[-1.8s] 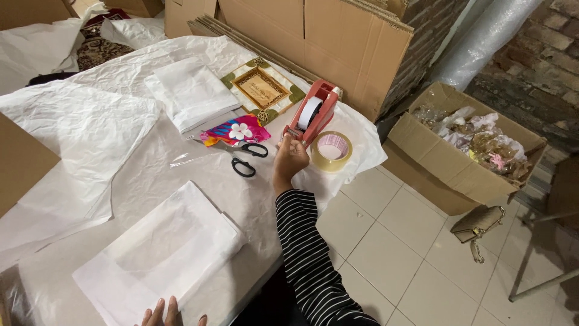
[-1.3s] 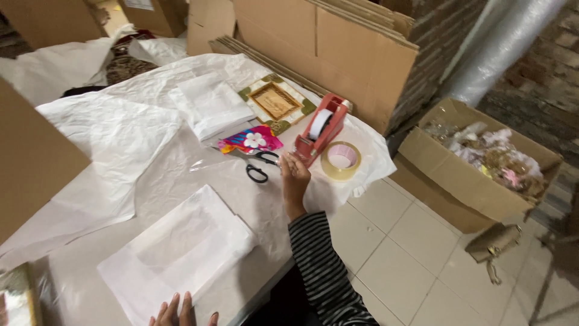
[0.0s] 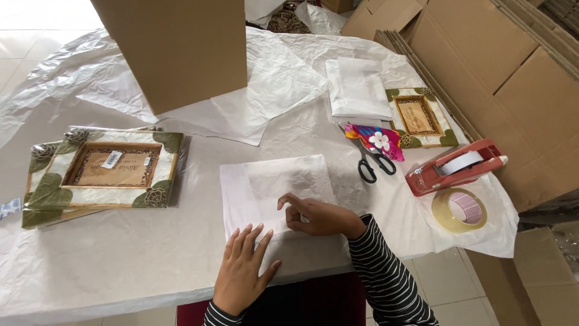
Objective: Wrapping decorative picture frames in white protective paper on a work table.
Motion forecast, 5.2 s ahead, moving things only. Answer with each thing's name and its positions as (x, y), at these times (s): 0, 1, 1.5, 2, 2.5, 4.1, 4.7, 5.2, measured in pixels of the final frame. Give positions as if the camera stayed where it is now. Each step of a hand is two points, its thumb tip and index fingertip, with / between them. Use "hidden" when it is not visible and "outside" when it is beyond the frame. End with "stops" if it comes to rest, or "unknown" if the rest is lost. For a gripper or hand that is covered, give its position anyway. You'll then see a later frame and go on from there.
picture frame wrapped in white paper: (277, 197) (277, 197) (277, 197) (277, 197) (279, 200) (353, 80) (358, 79) (362, 81)
right hand: (290, 227)/(279, 212) (290, 227)/(284, 212) (302, 221)/(307, 198) (291, 254)/(311, 212) (321, 192)/(322, 185) (352, 92)/(365, 105) (362, 83)/(386, 103) (319, 74)/(338, 66)

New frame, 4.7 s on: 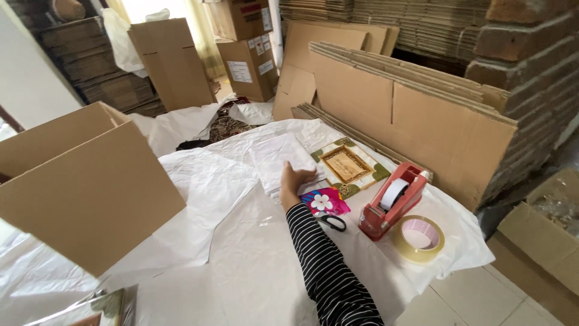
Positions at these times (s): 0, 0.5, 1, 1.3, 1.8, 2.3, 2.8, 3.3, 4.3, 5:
sheet of white wrapping paper: (197, 204) (197, 204) (197, 204) (197, 204) (197, 204) (197, 204) (197, 203) (201, 196) (198, 188) (200, 207)
right hand: (284, 164)/(313, 169) (229, 182)/(245, 167) (152, 314)/(153, 293) outside/(133, 309) (121, 289)/(126, 270) (184, 269)/(190, 244) (199, 243)/(193, 242) (194, 251)/(194, 243) (185, 232)/(180, 228) (184, 250)/(182, 250)

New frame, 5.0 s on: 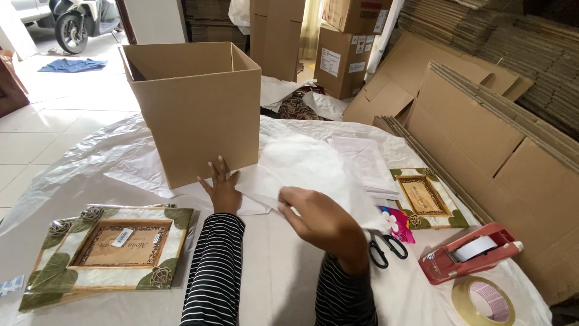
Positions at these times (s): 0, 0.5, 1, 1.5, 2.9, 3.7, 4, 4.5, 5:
sheet of white wrapping paper: (308, 177) (311, 206) (294, 237) (284, 247) stops
green and cream decorative picture frame: (120, 246) (120, 246) (120, 246) (120, 246) (140, 257) (283, 291) (283, 296) (281, 284) (285, 281)
left hand: (234, 191)/(238, 173) (221, 204)/(230, 187) (214, 217)/(217, 202) (231, 228)/(224, 210) (174, 289)/(176, 270) (304, 325)/(316, 316) outside/(299, 299) outside/(215, 284) outside/(231, 290)
right hand: (282, 207)/(276, 206) (321, 262)/(321, 254) outside outside (356, 319)/(363, 308) (355, 322)/(362, 311) (355, 324)/(367, 310) outside/(310, 305) (333, 312)/(332, 285)

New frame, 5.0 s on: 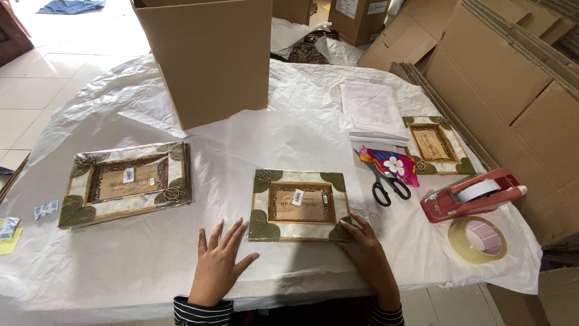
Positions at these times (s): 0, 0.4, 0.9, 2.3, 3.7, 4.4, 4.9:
sheet of white wrapping paper: (292, 184) (292, 184) (292, 184) (295, 195) (293, 209) stops
green and cream decorative picture frame: (299, 206) (295, 198) (296, 195) (300, 230) stops
left hand: (257, 257)/(246, 222) (257, 257)/(246, 222) (257, 256)/(248, 222) (228, 277)/(242, 256) (224, 248)/(225, 250) (226, 245)/(223, 244) (226, 245)/(220, 244)
right hand: (340, 245)/(341, 221) (337, 233)/(343, 211) (318, 228)/(336, 207) (375, 256)/(363, 243) (373, 240)/(370, 248) (359, 240)/(362, 248) (358, 240)/(364, 247)

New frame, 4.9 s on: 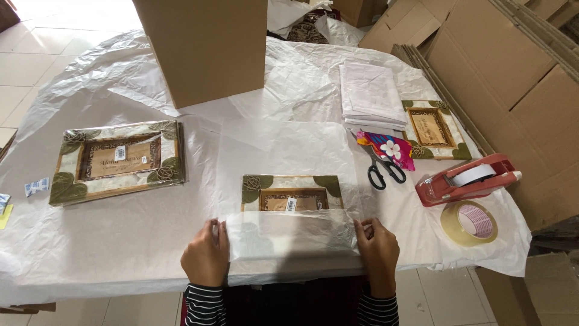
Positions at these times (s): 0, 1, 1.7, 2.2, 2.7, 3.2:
sheet of white wrapping paper: (289, 190) (290, 218) (283, 207) (281, 204) (272, 200) (272, 201)
left hand: (222, 225)/(216, 224) (198, 306)/(209, 265) (362, 176)/(359, 152) (339, 129)/(342, 115) (318, 126)/(315, 122) (321, 126)/(320, 118)
right hand: (355, 222)/(360, 229) (400, 266)/(385, 263) (363, 276)/(371, 256) (355, 278)/(352, 264) (346, 289)/(345, 260) (339, 282)/(342, 256)

